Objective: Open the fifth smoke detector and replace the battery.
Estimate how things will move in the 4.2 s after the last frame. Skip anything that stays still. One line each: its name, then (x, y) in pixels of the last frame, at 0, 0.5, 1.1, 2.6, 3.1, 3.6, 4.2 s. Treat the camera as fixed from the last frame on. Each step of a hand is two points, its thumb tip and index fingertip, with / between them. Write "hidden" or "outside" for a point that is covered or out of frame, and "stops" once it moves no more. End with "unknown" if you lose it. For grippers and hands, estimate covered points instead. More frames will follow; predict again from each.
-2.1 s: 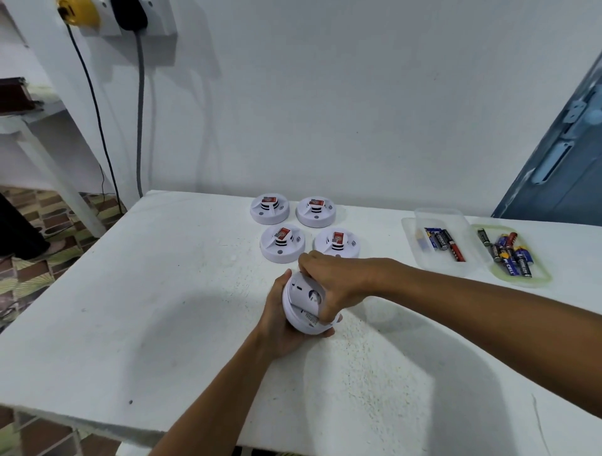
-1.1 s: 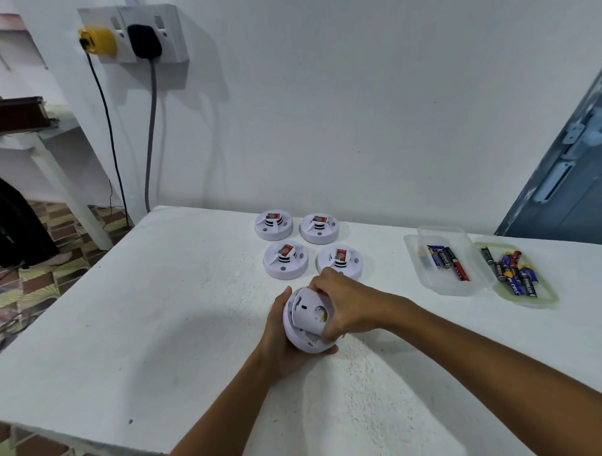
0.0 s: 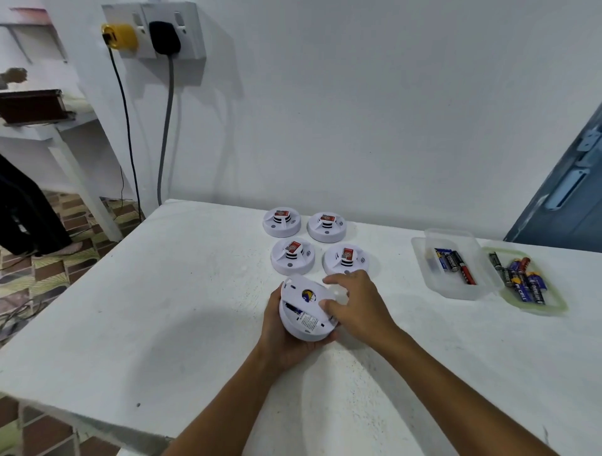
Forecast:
white round smoke detector: (307, 313) (312, 315) (312, 315) (303, 309) (299, 308) (296, 302) (300, 303)
left hand: (302, 287)/(315, 290) (304, 293)/(325, 292) (302, 285)/(328, 291) (286, 280)/(321, 287) (290, 283)/(317, 286) (285, 280)/(312, 280) (291, 279)/(314, 282)
right hand: (321, 298)/(322, 275) (312, 317)/(311, 284) (312, 324)/(306, 283) (302, 312)/(293, 291) (295, 310)/(296, 293) (292, 302)/(308, 278) (295, 298)/(313, 284)

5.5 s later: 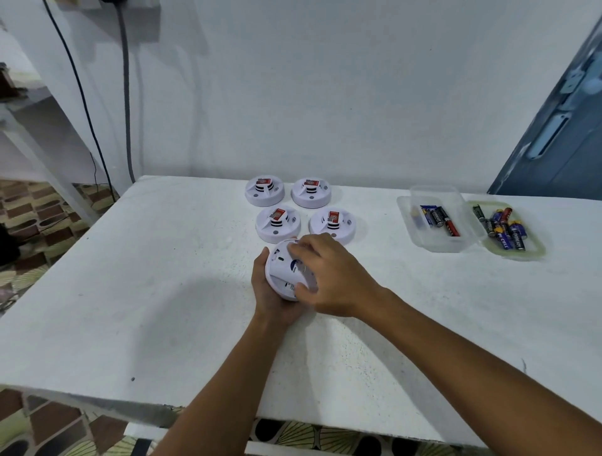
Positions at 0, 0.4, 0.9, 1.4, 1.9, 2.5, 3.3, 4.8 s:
white round smoke detector: (289, 270) (286, 270) (286, 268) (290, 269) (292, 270) (287, 272) (319, 254) (344, 256)
left hand: (271, 247)/(301, 244) (274, 249)/(297, 247) (272, 252)/(301, 252) (275, 253)/(305, 253) (277, 252)/(307, 252) (271, 253)/(301, 253) (289, 214)/(322, 223) (332, 245)/(340, 247)
right hand: (294, 283)/(290, 243) (288, 283)/(293, 257) (283, 281)/(291, 255) (287, 281)/(296, 253) (289, 280)/(298, 251) (281, 270)/(301, 251) (308, 262)/(314, 240) (341, 284)/(348, 252)

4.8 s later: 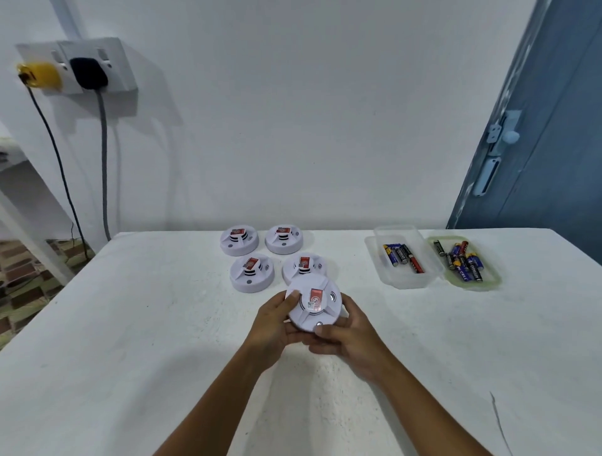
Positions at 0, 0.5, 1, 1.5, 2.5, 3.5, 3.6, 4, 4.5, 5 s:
white round smoke detector: (313, 302) (315, 307) (317, 309) (317, 310) (312, 313) stops
left hand: (299, 292)/(309, 292) (301, 297)/(311, 298) (302, 299)/(313, 298) (302, 299)/(312, 298) (291, 307)/(307, 300) stops
right hand: (311, 330)/(318, 298) (316, 332)/(322, 306) (316, 333)/(323, 306) (316, 333)/(323, 306) (337, 309)/(318, 309) stops

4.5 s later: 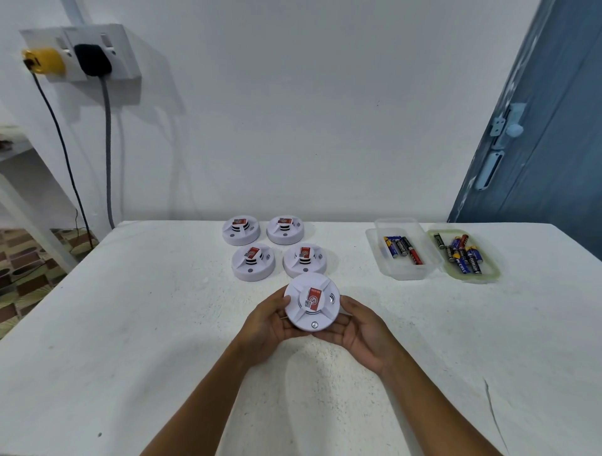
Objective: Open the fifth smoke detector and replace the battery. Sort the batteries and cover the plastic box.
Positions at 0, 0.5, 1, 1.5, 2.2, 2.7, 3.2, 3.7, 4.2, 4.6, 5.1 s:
white round smoke detector: (311, 302) (312, 301) (313, 302) (324, 247) (326, 228) (334, 228) stops
left hand: (290, 295)/(307, 287) (290, 295)/(306, 287) (291, 296)/(307, 288) (308, 242)/(321, 244) (290, 229)/(295, 222) (339, 216)/(340, 211) (453, 260)/(442, 256) (452, 248)/(455, 243) (400, 212)/(409, 210) (456, 251)/(454, 244) (457, 253)/(452, 250)
right hand: (335, 298)/(317, 298) (336, 298)/(318, 298) (338, 299)/(320, 298) (310, 271)/(334, 228) (317, 244)/(334, 228) (366, 208)/(367, 200) (458, 260)/(467, 252) (463, 254)/(461, 246) (403, 249)/(400, 245) (468, 246)/(465, 242) (460, 244)/(461, 242)

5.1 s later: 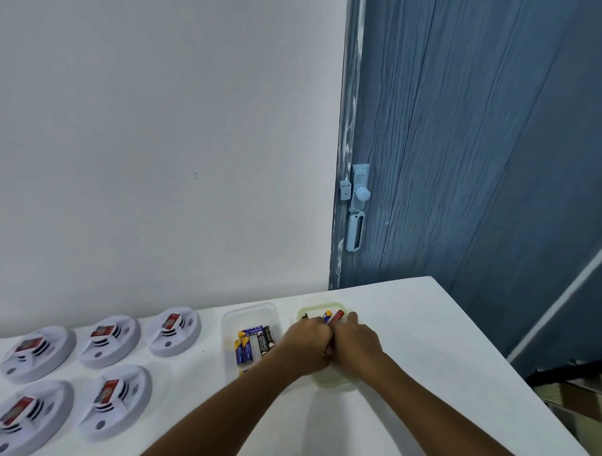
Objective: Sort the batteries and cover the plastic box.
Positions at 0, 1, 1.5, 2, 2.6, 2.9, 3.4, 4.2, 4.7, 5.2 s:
bunch of blue and black batteries: hidden hidden hidden (363, 330) (364, 333) (358, 325) (262, 365) hidden hidden hidden
black battery: (305, 317) (305, 317) (305, 317) (305, 317) (305, 317) (305, 317) (305, 317) hidden hidden (297, 286)
blue and yellow battery: (326, 317) (326, 317) (326, 317) (326, 317) (326, 317) (326, 317) (326, 317) (326, 317) (326, 317) (316, 339)
left hand: (323, 346)/(320, 338) (321, 353)/(318, 343) (326, 345)/(318, 338) (324, 340)/(328, 330) (326, 336)/(331, 324) (307, 328)/(314, 328) (237, 362)/(235, 361) (255, 318)/(255, 296) (312, 314)/(311, 312) (295, 289)/(300, 278)
right hand: (329, 329)/(334, 321) (331, 356)/(339, 341) (338, 334)/(339, 331) (363, 321)/(363, 335) (360, 328)/(356, 327) (353, 320)/(349, 322) (262, 340)/(257, 342) (303, 306)/(292, 303) (348, 367)/(336, 350) (330, 334)/(330, 334)

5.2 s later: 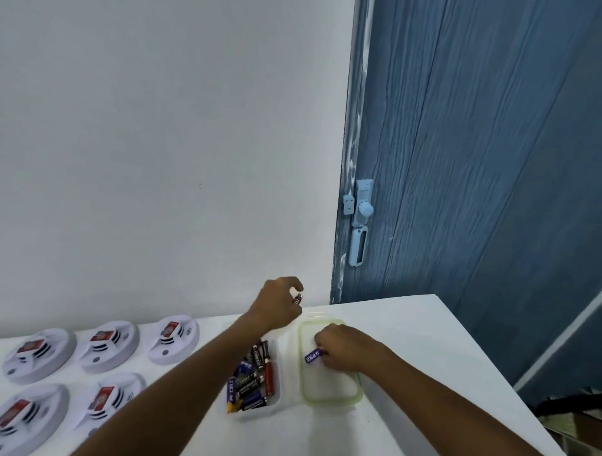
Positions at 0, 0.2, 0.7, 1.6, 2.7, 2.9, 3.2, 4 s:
green-rimmed plastic lid: (329, 363) (329, 363) (329, 363) (329, 363) (243, 360) (243, 368) stops
black battery: (297, 300) (252, 305) hidden hidden hidden hidden hidden hidden
left hand: (294, 303)/(300, 291) (248, 313)/(258, 299) (242, 349)/(251, 329) (264, 325)/(272, 312) (217, 340)/(211, 348) (218, 350)/(206, 356) (219, 348)/(210, 344) (228, 360)/(242, 337)
right hand: (329, 351)/(329, 351) (303, 325)/(304, 334) (302, 325)/(292, 321) (359, 353)/(371, 346) (277, 352)/(290, 344) (277, 362)/(289, 355) (277, 360)/(290, 347) (236, 427)/(258, 350)

